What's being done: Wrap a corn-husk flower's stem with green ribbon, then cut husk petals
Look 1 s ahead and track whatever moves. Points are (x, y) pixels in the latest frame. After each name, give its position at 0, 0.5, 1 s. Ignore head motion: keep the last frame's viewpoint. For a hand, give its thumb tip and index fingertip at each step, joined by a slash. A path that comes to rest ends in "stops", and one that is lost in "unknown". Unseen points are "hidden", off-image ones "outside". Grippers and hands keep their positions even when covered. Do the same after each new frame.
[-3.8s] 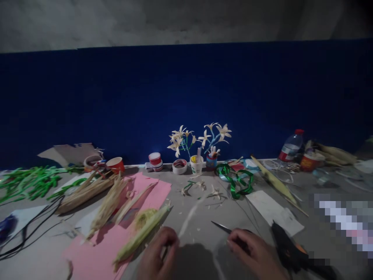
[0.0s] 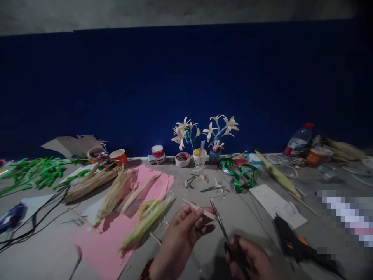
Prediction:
left hand: (202, 209)/(205, 214) (201, 209)/(198, 218) (207, 212)/(206, 219)

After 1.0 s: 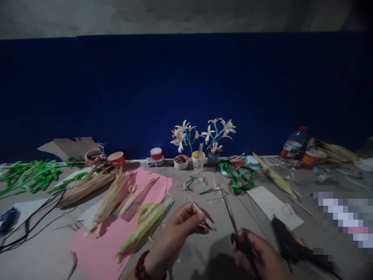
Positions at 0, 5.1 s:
small pale corn-husk strip: (202, 214) (211, 256)
left hand: (205, 214)/(205, 221) (207, 262)/(201, 249)

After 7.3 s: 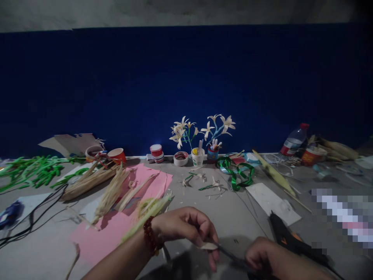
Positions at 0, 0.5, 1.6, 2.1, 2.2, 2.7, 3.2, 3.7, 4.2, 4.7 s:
black-handled scissors: hidden hidden (230, 223) (227, 224) (228, 224) (221, 226) hidden hidden hidden (222, 229)
small pale corn-husk strip: (209, 246) (209, 247) (215, 221) (215, 222) (215, 221) (213, 202) (210, 210) (211, 208) (212, 215) (221, 222)
left hand: (206, 252)/(198, 240) (207, 251)/(199, 241) (216, 227)/(210, 230) (212, 225)/(208, 232) (212, 223)/(208, 230) (210, 206)/(206, 209) (205, 214)/(205, 215) (211, 210)/(209, 213) (200, 211)/(202, 217) (217, 224)/(223, 231)

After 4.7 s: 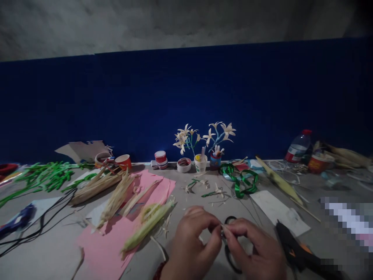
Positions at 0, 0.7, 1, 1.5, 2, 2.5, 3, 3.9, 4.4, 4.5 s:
small pale corn-husk strip: (223, 226) (224, 226) (231, 226) (232, 225) (224, 227) (239, 220) (222, 229) (219, 230) stops
left hand: (219, 228)/(224, 236) (218, 228)/(224, 237) (205, 223)/(211, 229) (205, 224)/(211, 229) (213, 228)/(222, 237) (207, 227)/(215, 240) (210, 229)/(217, 244) stops
right hand: (227, 229)/(227, 238) (230, 231)/(228, 234) (234, 231)/(234, 236) (235, 230)/(235, 234) (228, 230)/(224, 230) (240, 220)/(237, 224) (234, 225)/(230, 231) (231, 233)/(225, 234) (229, 236)/(223, 234) (225, 234)/(221, 240)

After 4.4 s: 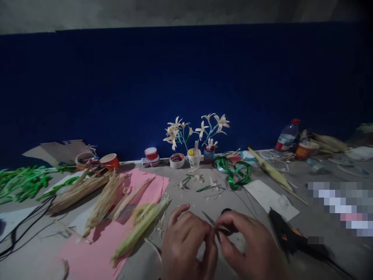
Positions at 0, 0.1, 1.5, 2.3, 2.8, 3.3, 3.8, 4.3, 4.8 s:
small pale corn-husk strip: (216, 231) (217, 229) (217, 235) (223, 242) (215, 240) (217, 249) (217, 243) (227, 234) (224, 243)
left hand: (205, 230)/(213, 242) (205, 230)/(214, 243) (209, 230)/(211, 252) (224, 241)/(218, 246) (212, 243)/(208, 248) (218, 249)/(213, 251) (214, 247)/(213, 243) (209, 245)/(207, 250) (220, 240)/(213, 251)
right hand: (227, 232)/(221, 232) (223, 232)/(218, 237) (229, 241)/(220, 245) (220, 229)/(226, 240) (226, 224)/(225, 240) (216, 237)/(224, 246) (220, 231)/(225, 243) (229, 225)/(233, 241) (222, 246)/(223, 247)

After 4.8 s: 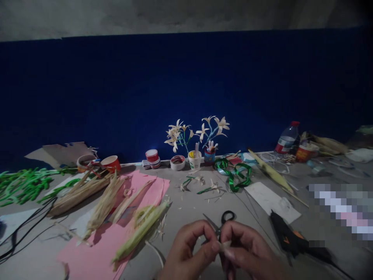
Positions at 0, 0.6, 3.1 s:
small pale corn-husk strip: (225, 246) (219, 252) (209, 251)
left hand: (220, 242)/(213, 253) (213, 250)/(209, 257) (208, 245)/(204, 256)
right hand: (223, 248)/(224, 250) (224, 246)/(223, 249) (208, 251)/(214, 257)

